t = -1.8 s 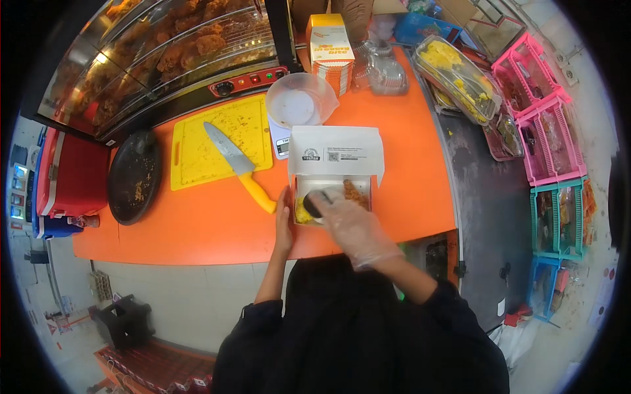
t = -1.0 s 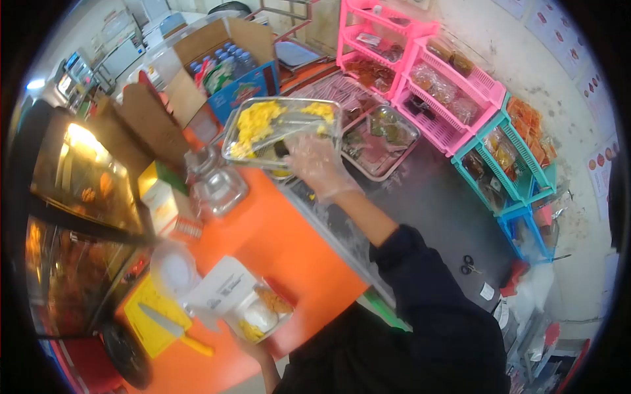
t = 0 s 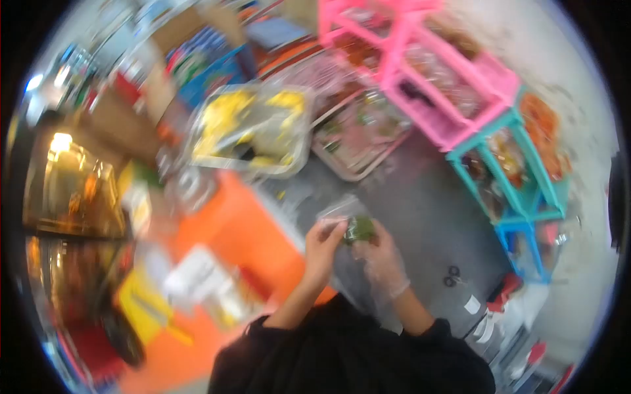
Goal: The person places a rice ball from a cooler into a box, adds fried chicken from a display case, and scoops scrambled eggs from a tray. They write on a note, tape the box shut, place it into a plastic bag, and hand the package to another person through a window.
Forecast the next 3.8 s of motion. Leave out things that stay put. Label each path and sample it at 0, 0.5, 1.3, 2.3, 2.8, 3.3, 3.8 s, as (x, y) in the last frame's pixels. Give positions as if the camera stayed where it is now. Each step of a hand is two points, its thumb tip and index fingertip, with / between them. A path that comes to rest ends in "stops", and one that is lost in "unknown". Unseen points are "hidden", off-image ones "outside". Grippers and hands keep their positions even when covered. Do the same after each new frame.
brown sauce packet: hidden hidden hidden hidden (476, 163) (222, 294) hidden
left hand: (333, 224)/(334, 214) (213, 298)/(211, 292) (338, 335)/(329, 336) (298, 359)/(294, 361) (303, 368)/(298, 365) (211, 367)/(209, 364) (234, 387)/(210, 365)
right hand: (361, 232)/(361, 217) (370, 310)/(368, 309) (470, 370)/(468, 369) (481, 175)/(484, 171) (478, 178)/(476, 176) (228, 318)/(216, 314) (138, 335)/(122, 309)

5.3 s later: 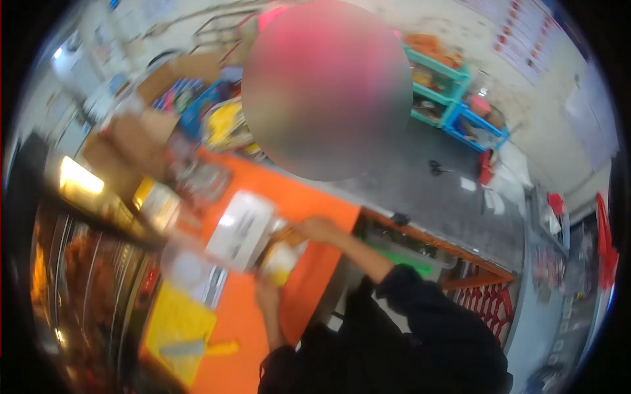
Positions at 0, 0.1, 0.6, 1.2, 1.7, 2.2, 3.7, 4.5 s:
white cardboard meal box: (264, 241) (264, 241) (403, 172) (411, 158) (411, 162) (412, 165) (410, 164) (413, 169)
left hand: (266, 275)/(254, 269) (268, 275)/(261, 271) (379, 183)/(373, 184) (387, 165)/(383, 167) (385, 167)/(382, 166) (385, 164)/(383, 162) (386, 169)/(382, 170) (385, 164)/(384, 161)
right hand: (293, 223)/(297, 227) (298, 222)/(299, 229) (431, 188)/(430, 197) (437, 168)/(437, 163) (423, 168)/(423, 168) (426, 170)/(426, 172) (441, 174)/(432, 165) (440, 184)/(429, 172)

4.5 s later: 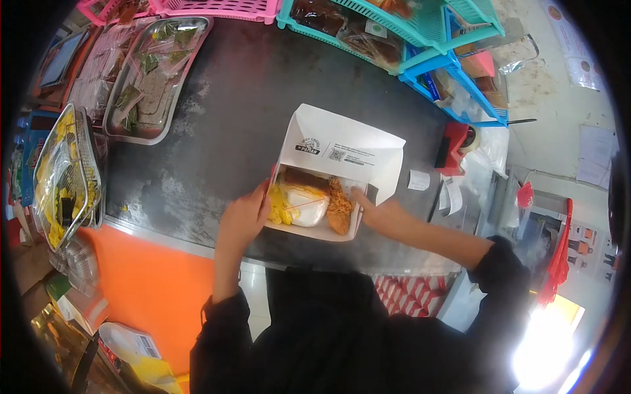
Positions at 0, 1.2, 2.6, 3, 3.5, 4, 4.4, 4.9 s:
black pen: (435, 204) (435, 204) (456, 215) (452, 212) (451, 217) (451, 217) (453, 221) (448, 220)
left hand: (266, 196)/(267, 180) (265, 195)/(264, 184) (445, 210)/(453, 187) stops
right hand: (370, 214)/(354, 185) (391, 244)/(387, 235) (454, 195)/(452, 202) (452, 196)/(452, 205) (451, 199)/(451, 206) (453, 200)/(453, 207) stops

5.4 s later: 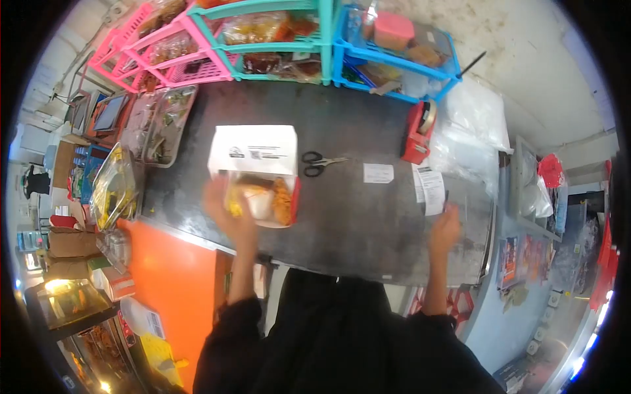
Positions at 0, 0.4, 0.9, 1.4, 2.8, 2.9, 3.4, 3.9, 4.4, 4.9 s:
white cardboard meal box: (256, 182) (259, 204) (260, 210) (261, 216) (323, 194) stops
black pen: (446, 202) (460, 219) stops
small handwritten note: (379, 173) (379, 173) (379, 173) (379, 173) (379, 173) (379, 173) (379, 173) (377, 173) (369, 191) (297, 193)
left hand: (249, 185)/(228, 173) (218, 193)/(220, 189) (225, 213)/(225, 198) (233, 232)/(229, 201) (324, 220)/(322, 214) (324, 220)/(321, 214) (318, 217)/(324, 211) (324, 221)/(328, 200) (354, 191)/(354, 185) (293, 196)/(280, 184)
right hand: (438, 204)/(438, 198) (290, 191)/(292, 173) (297, 214)/(290, 194) (290, 236)/(294, 208) (422, 156)/(420, 158) (419, 160)/(418, 162) (330, 218)/(362, 210) (382, 177)/(398, 168) (373, 190)/(379, 176) (426, 146)/(423, 145)

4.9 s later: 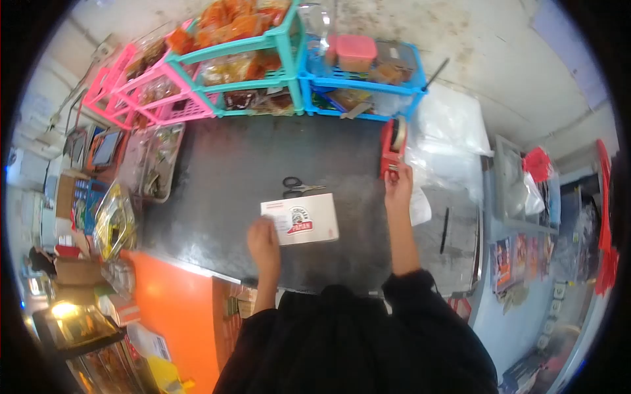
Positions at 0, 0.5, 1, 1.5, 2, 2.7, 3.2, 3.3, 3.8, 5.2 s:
white cardboard meal box: (300, 220) (300, 220) (300, 220) (299, 196) stops
small handwritten note: (279, 221) (281, 212) (281, 213) (291, 202) (275, 187) stops
clear plastic carrier bag: hidden hidden hidden hidden (455, 125) (473, 123) (550, 167) (529, 218) (421, 275) (378, 293)
left hand: (274, 225)/(261, 214) (285, 218)/(269, 206) (288, 219)/(266, 203) (313, 232)/(300, 196) (411, 220)/(416, 203) (463, 123)/(453, 102) (513, 189)/(512, 134) (492, 245)/(509, 213) (338, 294)/(386, 247) (349, 316)/(337, 306)
right hand: (399, 163)/(396, 163) (312, 182)/(315, 182) (284, 200)/(302, 195) (432, 234)/(433, 231) (457, 127)/(457, 126) (477, 94)/(471, 92) (543, 188)/(549, 175) (500, 254)/(505, 240) (456, 250)/(439, 233) (441, 247)/(440, 255)

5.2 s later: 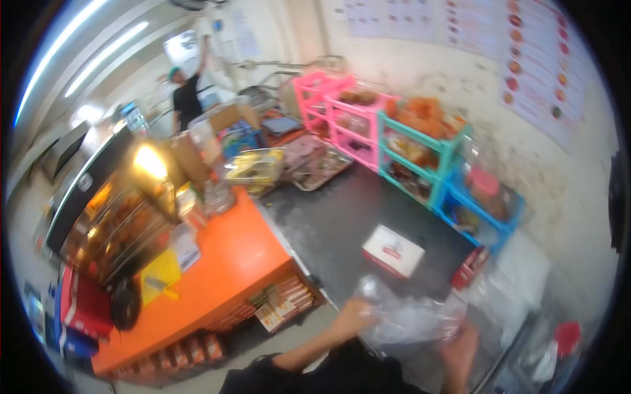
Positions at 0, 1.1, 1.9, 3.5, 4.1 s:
clear plastic carrier bag: (409, 317) (423, 336) (411, 338) (425, 339) (392, 316)
left hand: (379, 321)/(375, 313) (408, 328)/(414, 318) (387, 341)/(406, 322) (398, 328)/(402, 311) (358, 318)/(363, 292)
right hand: (465, 311)/(461, 316) (429, 333)/(442, 328) (428, 341)/(430, 340) unknown

